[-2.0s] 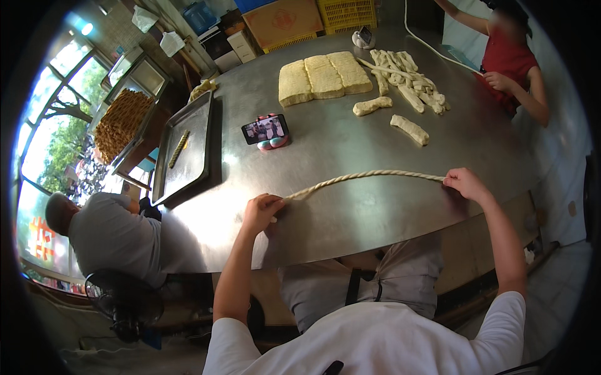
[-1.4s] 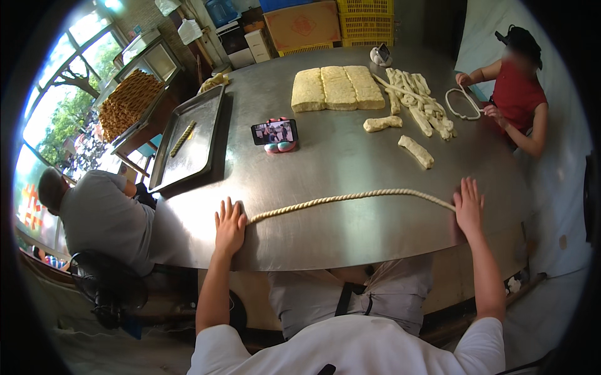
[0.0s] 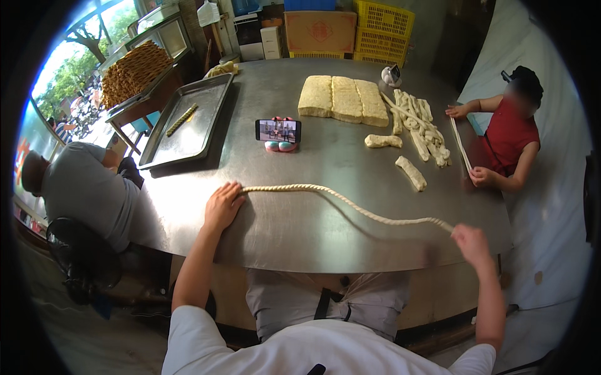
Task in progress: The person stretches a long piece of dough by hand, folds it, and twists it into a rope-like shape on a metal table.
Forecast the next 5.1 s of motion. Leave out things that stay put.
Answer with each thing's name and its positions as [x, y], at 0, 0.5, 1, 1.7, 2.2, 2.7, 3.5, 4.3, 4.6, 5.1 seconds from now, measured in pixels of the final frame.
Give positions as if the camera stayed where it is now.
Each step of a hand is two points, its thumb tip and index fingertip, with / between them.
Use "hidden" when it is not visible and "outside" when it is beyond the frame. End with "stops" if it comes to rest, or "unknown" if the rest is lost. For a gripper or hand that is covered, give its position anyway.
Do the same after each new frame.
long twisted dough rope: [347, 202] [346, 237] [346, 251] [351, 310] [349, 219] [356, 201] [353, 210] [344, 216] [389, 242] [333, 229]
left hand: [237, 198]/[235, 189] [233, 245]/[231, 239] [213, 190]/[210, 189] [210, 219]/[209, 215] [212, 199]/[210, 196] [215, 205]/[213, 205] [224, 201]/[222, 198] [168, 222]/[168, 220] [230, 247]/[234, 241] [305, 213]/[303, 208]
right hand: [456, 227]/[461, 225] [469, 265]/[470, 258] [485, 214]/[486, 216] [514, 219]/[511, 219] [475, 240]/[478, 237] [470, 248]/[468, 245] [470, 243]/[470, 241] [507, 226]/[505, 228] [496, 121]/[494, 114] [348, 254]/[348, 253]

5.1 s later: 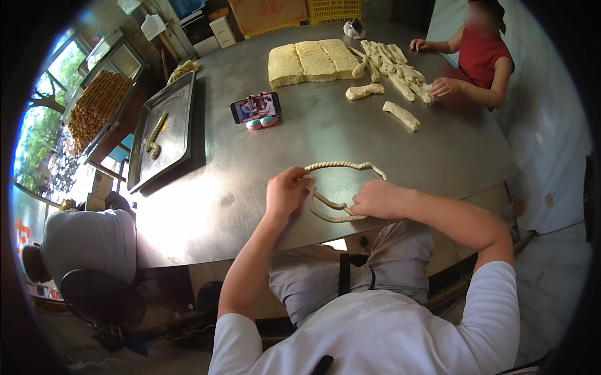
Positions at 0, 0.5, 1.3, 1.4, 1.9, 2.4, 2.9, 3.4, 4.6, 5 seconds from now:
long twisted dough rope: [340, 189] [296, 202] [295, 222] [286, 227] [275, 215] [319, 214] [323, 199] [322, 188] [237, 130] [163, 127]
left hand: [308, 181]/[304, 177] [224, 190]/[224, 185] [250, 205]/[253, 197] [244, 208]/[248, 199] [232, 205]/[233, 196] [292, 231]/[272, 213] [303, 220]/[293, 211] [320, 202]/[306, 179] [217, 150]/[202, 144] [243, 189]/[231, 176]
right hand: [362, 210]/[362, 210] [365, 212]/[366, 210] [340, 245]/[342, 215] [331, 243]/[329, 219] [317, 238]/[318, 219] [354, 242]/[350, 222] [340, 209]/[334, 187] [333, 184]/[328, 178] [277, 120]/[265, 101] [346, 138]/[347, 121]

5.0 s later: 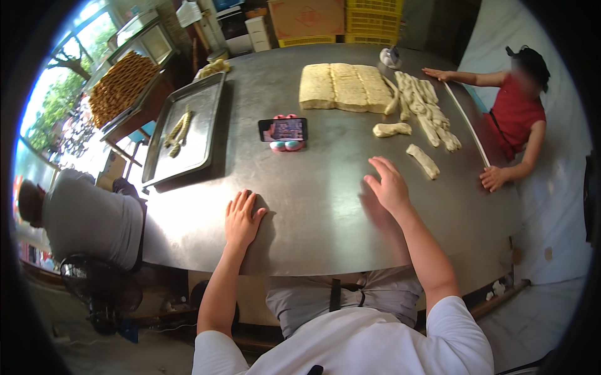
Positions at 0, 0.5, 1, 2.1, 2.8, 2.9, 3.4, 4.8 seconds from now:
pale dough strip: [424, 161] [423, 161] [356, 228] [352, 226] [345, 212] [347, 231] [346, 206] [333, 216]
left hand: [260, 207]/[250, 192] [314, 208]/[304, 188] [351, 240]/[347, 220] [354, 224]/[348, 205] [326, 211]/[317, 191] [321, 229]/[313, 207] [301, 198]/[286, 179] [260, 206]/[246, 191]
right hand: [369, 177]/[373, 160] [412, 157]/[418, 162] [365, 235]/[363, 221] [352, 231]/[351, 212] [380, 204]/[386, 180] [385, 228]/[390, 203] [400, 192]/[409, 171] [387, 209]/[387, 188]

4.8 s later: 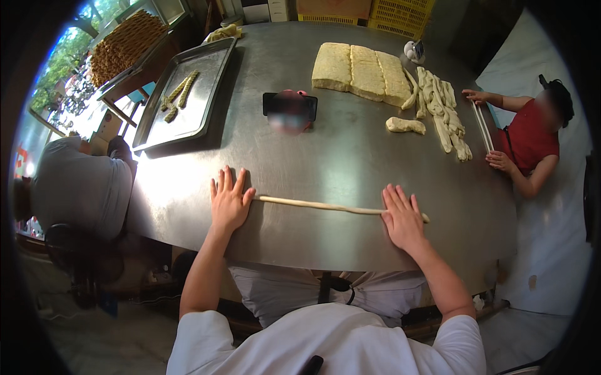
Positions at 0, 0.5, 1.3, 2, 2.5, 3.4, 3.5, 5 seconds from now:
pale dough strip: [329, 207] [327, 197] [326, 230] [351, 224] [289, 223] [342, 210] [343, 208] [341, 200]
left hand: [252, 187]/[239, 169] [233, 188]/[220, 170] [232, 180]/[214, 163] [212, 210]/[213, 216] [271, 200]/[283, 154] [291, 194]/[277, 184] [297, 196]/[284, 181] [304, 213]/[296, 180]
right hand: [385, 208]/[389, 185] [414, 212]/[418, 192] [420, 208]/[426, 188] [462, 205]/[461, 207] [373, 229]/[369, 217] [392, 207]/[391, 195] [390, 208]/[388, 195] [393, 216]/[394, 214]

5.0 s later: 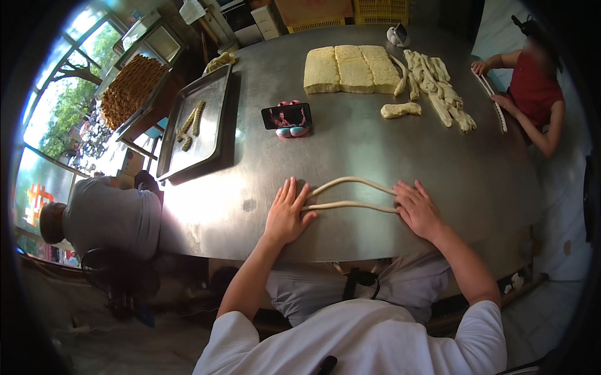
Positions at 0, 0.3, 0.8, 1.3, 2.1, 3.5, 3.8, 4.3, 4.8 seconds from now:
pale dough strip: [349, 193] [354, 180] [352, 191] [354, 200] [351, 182] [354, 192] [352, 193] [346, 195] [347, 180]
left hand: [317, 211]/[305, 181] [317, 185]/[299, 162] [328, 205]/[315, 176] [335, 206]/[318, 176] [341, 184]/[320, 159] [364, 214]/[352, 181] [367, 207]/[360, 175] [372, 205]/[358, 174] [382, 188]/[367, 158]
right hand: [405, 200]/[405, 198] [403, 178]/[404, 176] [401, 199]/[402, 194] [417, 185]/[417, 183] [407, 173]/[409, 174] [412, 195]/[414, 191] [404, 194]/[405, 189] [410, 188]/[413, 187] [400, 177]/[404, 176]

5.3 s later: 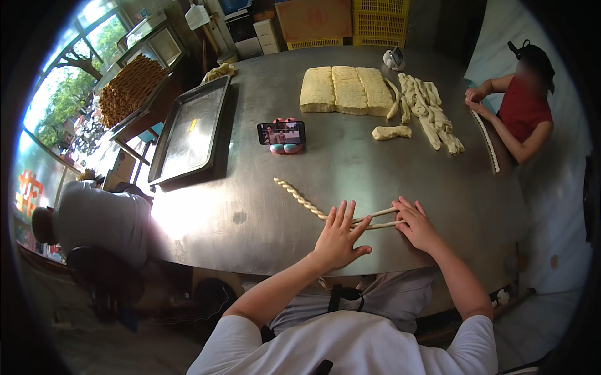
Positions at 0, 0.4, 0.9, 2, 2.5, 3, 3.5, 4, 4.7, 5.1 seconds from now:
pale dough strip: [336, 220] [333, 221] [333, 200] [332, 197] [331, 212] [332, 197] [337, 211] [334, 192] [333, 186] [344, 187]
left hand: [371, 239]/[362, 206] [376, 242]/[372, 208] [383, 207]/[370, 175] [394, 208]/[382, 175] [398, 238]/[391, 202] [404, 216]/[396, 182] [406, 242]/[401, 206] [409, 220]/[404, 188] [414, 220]/[411, 187] [413, 232]/[412, 198]
right hand: [395, 219]/[397, 213] [397, 216]/[399, 213] [390, 195]/[393, 189] [393, 199]/[394, 194] [398, 217]/[398, 212] [399, 201]/[403, 200] [405, 220]/[405, 215] [406, 205]/[406, 199] [412, 204]/[413, 200] [412, 214]/[414, 210]

